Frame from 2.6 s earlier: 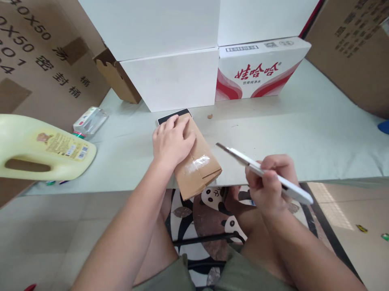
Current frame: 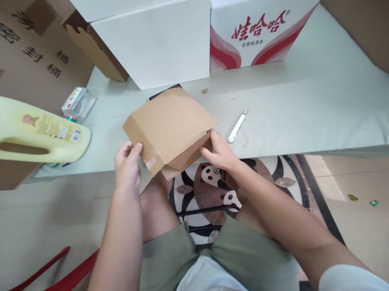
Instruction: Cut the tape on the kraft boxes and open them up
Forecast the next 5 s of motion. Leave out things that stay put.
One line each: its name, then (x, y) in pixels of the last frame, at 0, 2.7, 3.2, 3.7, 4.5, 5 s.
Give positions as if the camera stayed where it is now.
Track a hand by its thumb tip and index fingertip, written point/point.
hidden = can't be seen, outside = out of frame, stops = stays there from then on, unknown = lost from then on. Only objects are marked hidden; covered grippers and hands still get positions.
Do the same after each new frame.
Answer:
small taped kraft box: (171, 131) (221, 91) hidden hidden hidden hidden
taped kraft box: (98, 49) (98, 49) (98, 49) (98, 49) (98, 49) (82, 50)
left hand: (141, 141)/(142, 143) (115, 120)/(132, 118) (129, 117)/(144, 119) (119, 116)/(134, 119) (70, 134)/(86, 131) (75, 133)/(92, 132)
right hand: (200, 148)/(197, 134) (256, 119)/(257, 132) unknown

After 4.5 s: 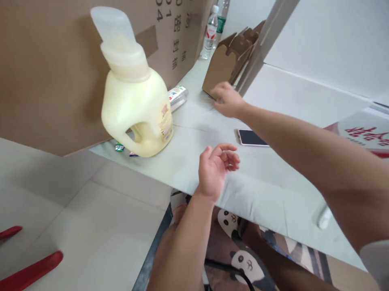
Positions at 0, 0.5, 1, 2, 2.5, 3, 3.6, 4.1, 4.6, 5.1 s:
taped kraft box: (230, 63) (227, 68) (334, 222) (366, 220) (351, 219) (338, 217) (343, 218) (340, 217) (318, 189) (309, 177)
left hand: (210, 144)/(233, 152) (207, 141)/(221, 149) (255, 166)/(264, 158) (301, 180)/(292, 183) (299, 194)/(296, 173) (304, 197)/(295, 179) (298, 184)/(296, 181) (291, 182)/(293, 182) (267, 161)/(271, 158) (261, 156)/(257, 150)
right hand: (217, 105)/(211, 94) (230, 85)/(224, 83) unknown

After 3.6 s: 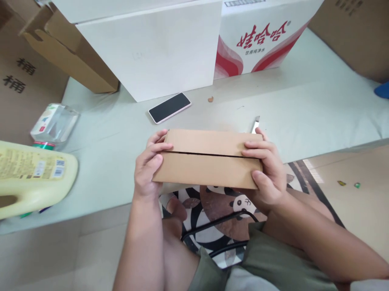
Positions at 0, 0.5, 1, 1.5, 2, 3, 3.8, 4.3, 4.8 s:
taped kraft box: (210, 159) (213, 158) (196, 142) (196, 132) (209, 117) (233, 138) (218, 156) (223, 152) (223, 155)
white utility knife: (255, 127) (255, 127) (255, 127) (255, 127) (255, 127) (255, 127) (255, 127) (251, 138) (293, 123)
left hand: (162, 155)/(171, 149) (161, 154)/(170, 150) (137, 147)/(143, 140) (135, 143)/(138, 137) unknown
right hand: (252, 170)/(242, 156) (251, 167)/(244, 155) (245, 167)/(245, 132) (233, 161)/(243, 126) (226, 163)/(221, 139) (263, 168)/(253, 155) (262, 176)/(235, 160) (242, 152)/(245, 145) (278, 135)/(273, 121)

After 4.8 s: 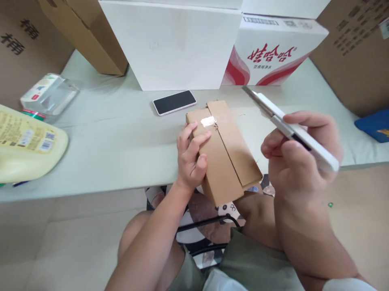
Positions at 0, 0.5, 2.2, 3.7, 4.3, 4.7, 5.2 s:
taped kraft box: (225, 152) (225, 153) (225, 152) (226, 152) (226, 150) (214, 142) (198, 128)
white utility knife: (292, 131) (249, 144) hidden (270, 154) (259, 126) (243, 127) (243, 127)
left hand: (204, 157)/(210, 136) (207, 157)/(212, 139) (205, 157)/(212, 136) (205, 157)/(213, 137) (201, 157)/(208, 136) (189, 153)/(195, 131) (153, 129)/(165, 133)
right hand: (278, 139)/(274, 127) (242, 140)/(233, 136) unknown

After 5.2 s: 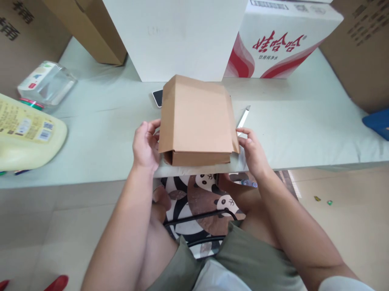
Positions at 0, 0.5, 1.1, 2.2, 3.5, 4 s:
taped kraft box: (198, 121) (201, 121) (206, 138) (181, 127) (316, 70) (316, 70)
left hand: (149, 120)/(163, 124) (156, 126)/(161, 117) (168, 136)/(160, 129) (127, 123)/(134, 115) (120, 115)/(137, 121) (106, 114)/(129, 122)
right hand: (247, 138)/(236, 131) (228, 149)/(243, 124) (264, 137)/(259, 140) (255, 129)/(249, 134) (323, 104)/(331, 108) (187, 102)/(181, 94)

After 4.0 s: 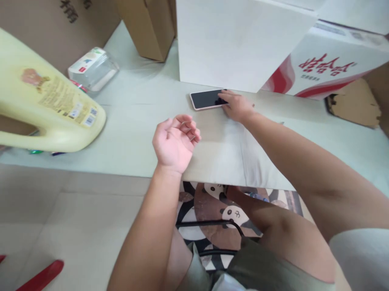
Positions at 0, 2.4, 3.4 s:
smartphone in a pale case: (210, 99) (217, 112) (217, 112)
left hand: (165, 109)/(185, 121) (121, 121)/(128, 120) (224, 150)/(231, 145)
right hand: (221, 106)/(215, 97) (122, 24)/(142, 18) (352, 185)/(287, 158)

